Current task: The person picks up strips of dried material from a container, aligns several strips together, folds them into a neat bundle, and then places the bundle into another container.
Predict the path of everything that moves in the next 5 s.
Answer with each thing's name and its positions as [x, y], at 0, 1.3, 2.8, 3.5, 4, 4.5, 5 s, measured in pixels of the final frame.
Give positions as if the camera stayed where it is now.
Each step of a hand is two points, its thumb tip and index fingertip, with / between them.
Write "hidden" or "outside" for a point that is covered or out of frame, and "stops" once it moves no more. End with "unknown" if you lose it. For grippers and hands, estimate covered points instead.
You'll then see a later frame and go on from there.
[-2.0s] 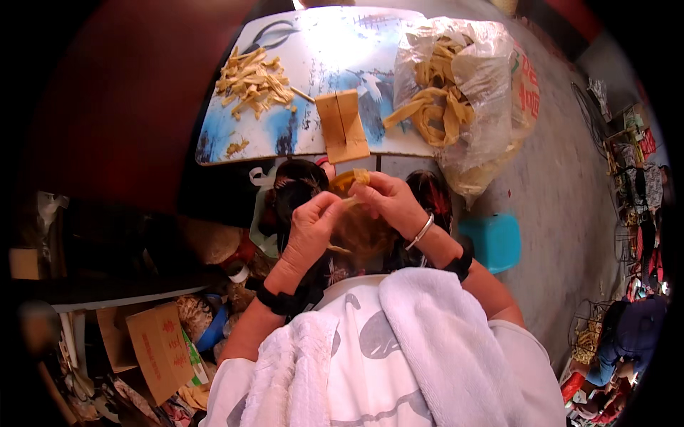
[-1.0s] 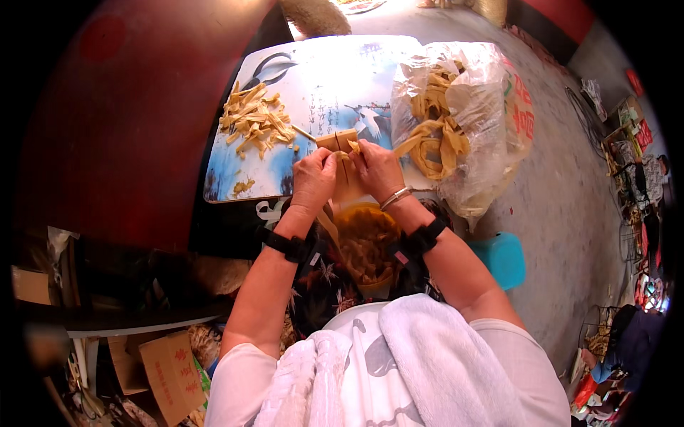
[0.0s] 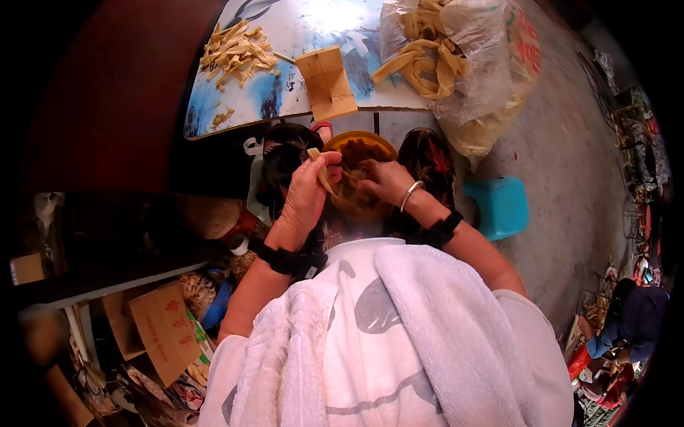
long tan tofu skin strip: [323, 174] [366, 163] [346, 167] [345, 162] [341, 164] [351, 181] [346, 187]
left hand: [319, 157]/[335, 153] [342, 169]/[346, 161] [333, 161]/[339, 161] [329, 169]/[337, 162] [336, 173]/[340, 170] [343, 179]/[351, 183] [338, 193]/[340, 196]
right hand: [357, 181]/[364, 173] [368, 165]/[367, 158] [354, 155]/[354, 160] [353, 170]/[358, 164] [351, 164]/[357, 163] [352, 164]/[345, 167] [347, 177]/[346, 173]

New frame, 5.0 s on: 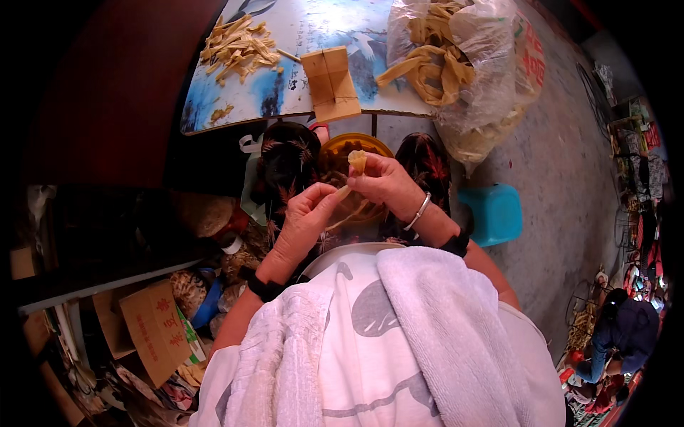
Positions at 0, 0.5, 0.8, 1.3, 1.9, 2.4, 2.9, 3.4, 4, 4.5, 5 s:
long tan tofu skin strip: [345, 190] [349, 182] [344, 137] [332, 75] [309, 109] [333, 161] [334, 159] [334, 161] [312, 160] [354, 163] [368, 183]
left hand: [337, 196]/[339, 199] [341, 193]/[346, 208] [330, 152]/[332, 136] [316, 78]/[312, 77] [322, 113]/[327, 109] [331, 156]/[336, 159] [339, 157]/[340, 157] [341, 162]/[342, 167] [325, 164]/[331, 158] [334, 187]/[334, 186] [352, 189]/[357, 182]
right hand: [348, 181]/[346, 176] [344, 168]/[343, 162] [349, 123]/[343, 127] [349, 64]/[350, 67] [347, 121]/[343, 127] [349, 172]/[352, 180] [351, 164]/[353, 168] [352, 164]/[357, 163] [365, 163]/[362, 150] [349, 164]/[343, 159] [361, 178]/[356, 165]

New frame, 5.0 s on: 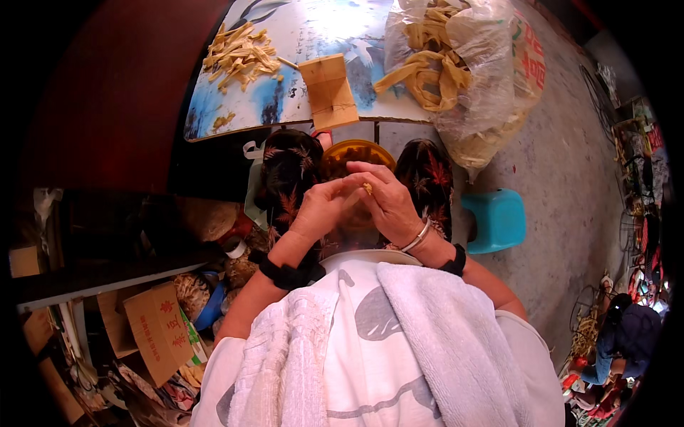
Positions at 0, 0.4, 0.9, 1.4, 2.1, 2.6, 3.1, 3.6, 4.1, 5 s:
long tan tofu skin strip: [367, 189] [354, 197] [345, 194] [340, 183] [346, 171] [358, 168] [337, 110] [330, 79] [313, 130] [332, 177]
left hand: [352, 195]/[357, 188] [342, 195]/[349, 179] [338, 190]/[348, 174] [330, 180]/[334, 182] [353, 189]/[359, 184] [343, 189]/[344, 201] [319, 124]/[323, 124] [315, 80]/[321, 86] [332, 129]/[336, 129] [339, 183]/[331, 166]
right hand: [359, 185]/[354, 172] [355, 180]/[352, 180] [352, 186]/[339, 188] [351, 184]/[351, 180] [343, 175]/[342, 169] [346, 183]/[344, 182] [352, 97]/[347, 98] [346, 75]/[355, 76] [346, 141]/[338, 149] [329, 188]/[332, 166]

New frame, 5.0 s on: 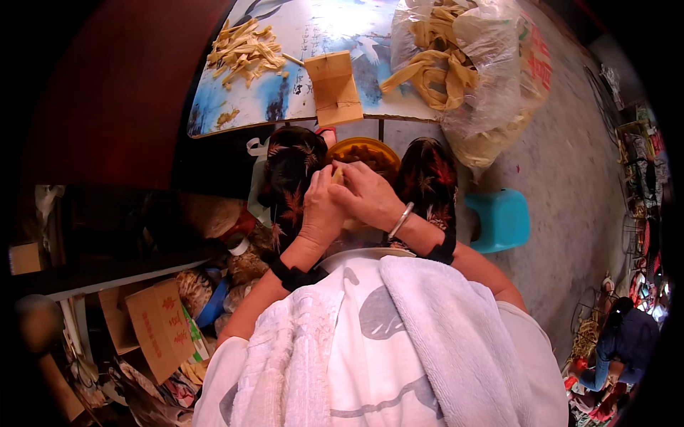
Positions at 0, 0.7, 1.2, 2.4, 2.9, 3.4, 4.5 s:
long tan tofu skin strip: [338, 175] [359, 198] [353, 189] [347, 183] [332, 174] [352, 189] [360, 178]
left hand: [344, 181]/[336, 164] [350, 194]/[354, 185] [341, 187]/[350, 166] [336, 183]/[335, 185] [342, 180]/[343, 169] [350, 196]/[364, 194] [347, 194]/[351, 193]
right hand: [334, 186]/[337, 164] [365, 185]/[362, 176] [356, 176]/[353, 181] [361, 180]/[359, 181] [357, 184]/[363, 185] [354, 177]/[348, 181] [354, 186]/[354, 179]

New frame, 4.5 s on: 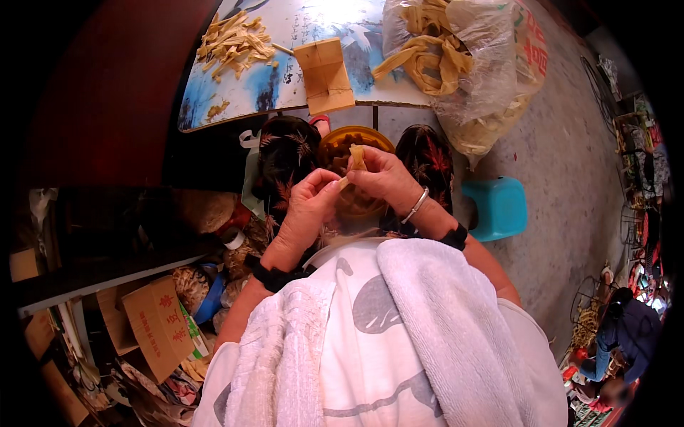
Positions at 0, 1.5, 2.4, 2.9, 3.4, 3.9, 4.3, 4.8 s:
long tan tofu skin strip: [353, 167] [342, 169] [326, 67] [294, 91] [325, 158] [342, 183] [356, 178] [353, 183]
left hand: [340, 183]/[344, 182] [340, 157]/[339, 153] [308, 67]/[309, 72] [293, 88]/[300, 83] [325, 165]/[326, 159] [336, 170]/[349, 171] [341, 177]/[346, 172] [343, 173]/[350, 163]
right hand: [347, 175]/[347, 168] [344, 171]/[346, 176] [344, 58]/[353, 61] [355, 84]/[346, 88] [349, 161]/[351, 154] [340, 186]/[343, 185] [360, 166]/[361, 160] [351, 167]/[351, 170]

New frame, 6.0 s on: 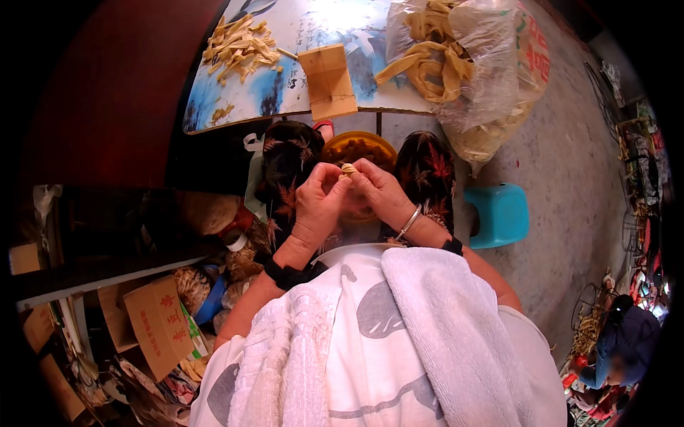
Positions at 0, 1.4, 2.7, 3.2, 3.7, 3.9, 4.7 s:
left hand: [344, 177]/[343, 178] [351, 188]/[353, 181] [340, 172]/[340, 167] [340, 190]/[345, 197] [334, 187]/[342, 197] [335, 189]/[342, 199] [352, 189]/[352, 188]
right hand: [350, 174]/[347, 174] [351, 170]/[351, 169] [346, 191]/[350, 189] [346, 188]/[347, 184] [357, 166]/[346, 177] [345, 178]/[344, 185] [345, 169]/[350, 168]

